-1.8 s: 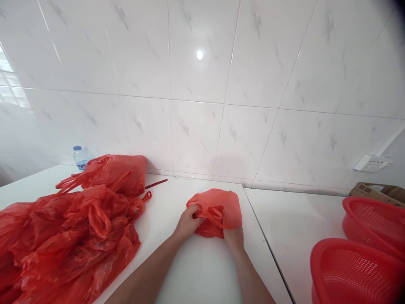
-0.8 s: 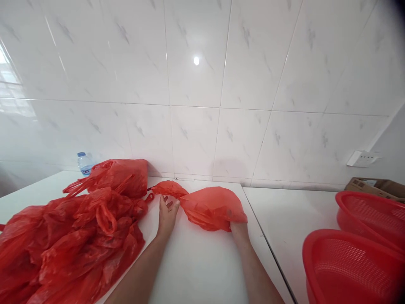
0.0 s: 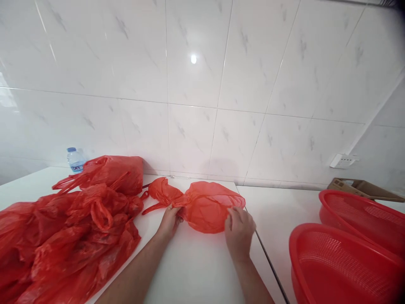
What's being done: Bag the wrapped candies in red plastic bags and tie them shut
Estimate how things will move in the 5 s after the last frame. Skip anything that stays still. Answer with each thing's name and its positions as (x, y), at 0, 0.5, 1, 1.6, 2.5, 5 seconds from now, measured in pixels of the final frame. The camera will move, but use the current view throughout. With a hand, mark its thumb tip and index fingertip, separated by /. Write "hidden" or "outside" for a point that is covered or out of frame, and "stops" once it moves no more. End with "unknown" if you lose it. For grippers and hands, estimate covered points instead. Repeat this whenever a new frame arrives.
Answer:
red plastic bag: (209, 207) (208, 205) (212, 212) (215, 223) (207, 221) (210, 218)
left hand: (184, 205)/(185, 204) (174, 198)/(175, 197) (196, 208)/(196, 203) (196, 213)/(192, 213) (181, 206)/(183, 208) (236, 250)/(243, 249)
right hand: (232, 217)/(227, 211) (226, 219)/(226, 228) (235, 231)/(224, 219) (235, 222)/(240, 210) (227, 219)/(224, 218) outside

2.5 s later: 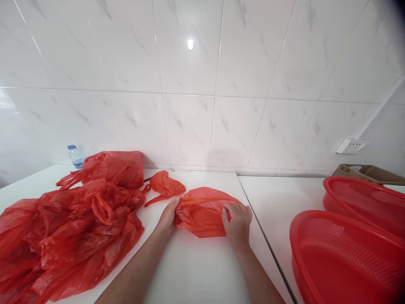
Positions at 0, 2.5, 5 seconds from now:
left hand: (181, 198)/(183, 200) (234, 239)/(241, 237) (183, 215)/(172, 199)
right hand: (227, 209)/(224, 208) outside unknown

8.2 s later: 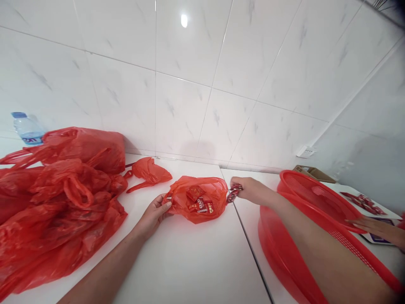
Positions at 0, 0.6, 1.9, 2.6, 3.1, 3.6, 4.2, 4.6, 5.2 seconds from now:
red plastic bag: (197, 199) (197, 199) (201, 195) (198, 224) (197, 223) (198, 201) (195, 211) (188, 208) (190, 215)
handful of red wrapped candies: (199, 203) (199, 203) (199, 203) (199, 203) (186, 213) hidden hidden hidden hidden
dark red wrapped candy: (234, 193) (200, 195) hidden hidden hidden hidden hidden hidden hidden
left hand: (172, 202)/(174, 197) (172, 202)/(174, 197) (161, 186)/(160, 185) (165, 170)/(171, 164) unknown
right hand: (234, 192)/(230, 191) (221, 184)/(230, 176) (242, 170)/(243, 173) (247, 194)/(244, 190) (216, 208)/(209, 203) unknown

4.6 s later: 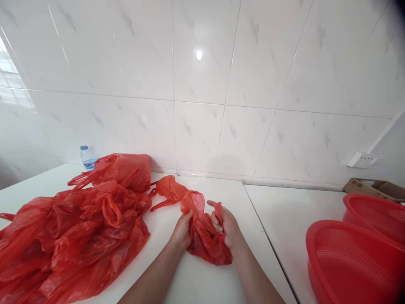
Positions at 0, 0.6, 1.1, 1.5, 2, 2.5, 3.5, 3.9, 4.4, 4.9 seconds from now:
red plastic bag: (206, 234) (209, 243) (213, 243) (214, 243) (213, 244) (212, 243) (214, 244) (214, 243) (221, 225) (219, 219)
left hand: (196, 211)/(197, 213) (207, 221)/(205, 214) (208, 222)/(213, 224) (209, 218)/(209, 222) (206, 218)/(205, 221) (208, 221)/(209, 224) (205, 220)/(208, 221) (206, 222)/(210, 223) (201, 216)/(203, 219) (194, 210)/(194, 215)
right hand: (218, 205)/(210, 204) (205, 214)/(206, 218) (215, 211)/(214, 224) (226, 207)/(209, 213) (214, 221)/(205, 215) (214, 222)/(210, 216) (214, 225)/(209, 212) (217, 219)/(211, 213) (243, 214)/(243, 207) (248, 215)/(248, 208)

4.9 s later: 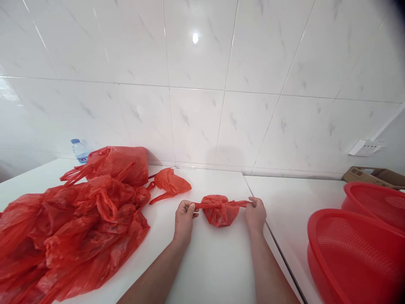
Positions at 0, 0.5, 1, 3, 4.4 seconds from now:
red plastic bag: (220, 210) (217, 217) (179, 183) (117, 194) (117, 194)
red plastic bag: (171, 182) (171, 182) (171, 182) (203, 191) (213, 188)
left hand: (194, 203)/(194, 208) (213, 220)/(207, 199) (165, 187)/(167, 182) (182, 188)/(184, 194) (184, 192)/(180, 190)
right hand: (249, 205)/(249, 199) (224, 203)/(221, 206) (229, 201)/(226, 202) (234, 200)/(234, 198) (241, 202)/(242, 194)

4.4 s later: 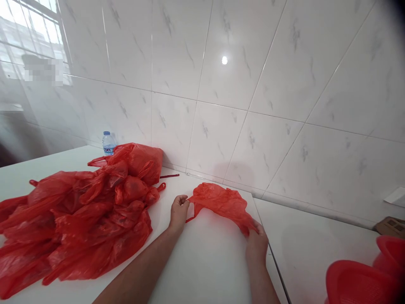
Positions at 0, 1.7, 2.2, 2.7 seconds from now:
red plastic bag: (220, 203) (217, 221) (220, 232) (223, 247)
right hand: (247, 226)/(250, 217) (220, 231)/(222, 222) (222, 250)/(223, 248) (235, 221)/(231, 226)

